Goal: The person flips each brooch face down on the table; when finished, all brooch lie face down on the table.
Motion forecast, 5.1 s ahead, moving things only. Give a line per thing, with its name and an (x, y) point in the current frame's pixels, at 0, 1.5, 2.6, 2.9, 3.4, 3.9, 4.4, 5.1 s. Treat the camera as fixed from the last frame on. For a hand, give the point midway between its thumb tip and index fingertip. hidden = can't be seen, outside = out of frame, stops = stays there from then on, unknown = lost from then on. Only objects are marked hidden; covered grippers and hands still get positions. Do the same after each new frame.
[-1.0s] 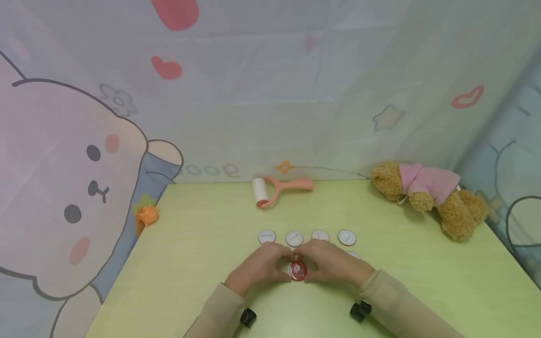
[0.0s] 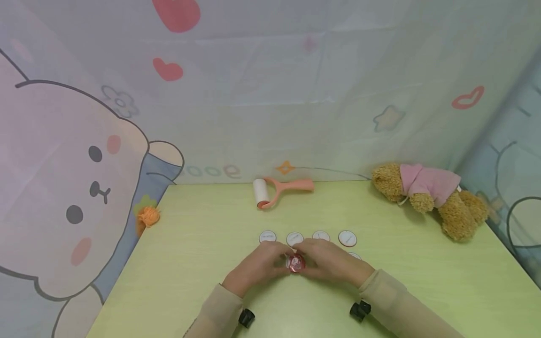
round red brooch with white back: (296, 263) (292, 255) (292, 253) (293, 253) (294, 252) (294, 254) (295, 255) (295, 258)
left hand: (291, 259) (286, 251) (287, 245) (288, 244) (287, 244) (289, 249) (290, 251) (290, 253)
right hand: (291, 256) (293, 254) (295, 247) (296, 244) (297, 244) (296, 248) stops

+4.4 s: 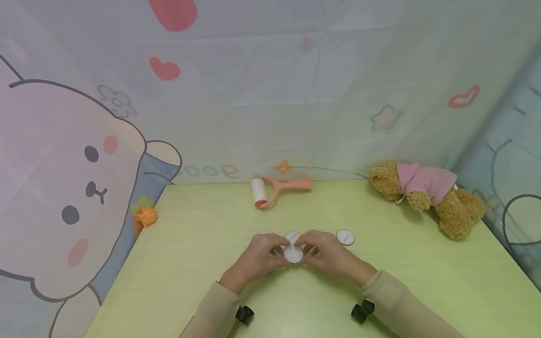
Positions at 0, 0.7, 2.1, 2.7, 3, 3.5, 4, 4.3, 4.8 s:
left hand: (288, 250) (288, 253) (288, 254) (273, 245) (267, 249) (262, 256) stops
right hand: (295, 249) (295, 250) (293, 252) (292, 238) (281, 242) (267, 257) stops

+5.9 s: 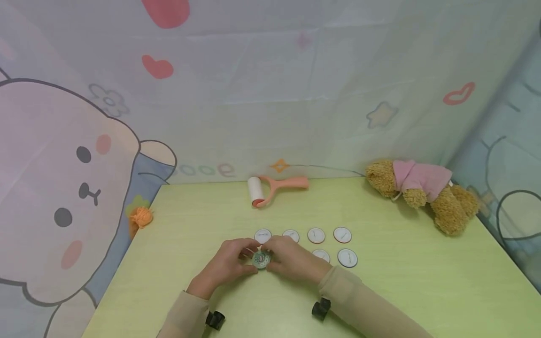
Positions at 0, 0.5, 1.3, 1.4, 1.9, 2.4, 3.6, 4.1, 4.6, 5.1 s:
right hand: (262, 254) (264, 252) (263, 251) (264, 250) (264, 248) (262, 244) (264, 243) (263, 247) stops

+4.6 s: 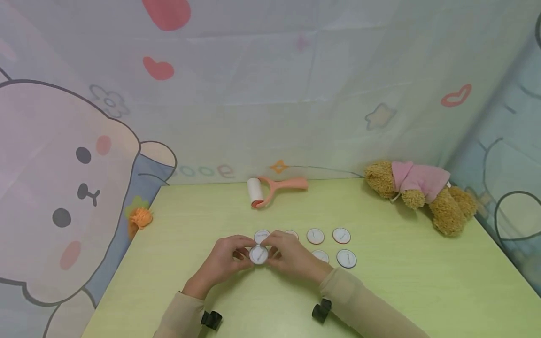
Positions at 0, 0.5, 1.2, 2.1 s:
right hand: (262, 249) (260, 251) (260, 256) (286, 237)

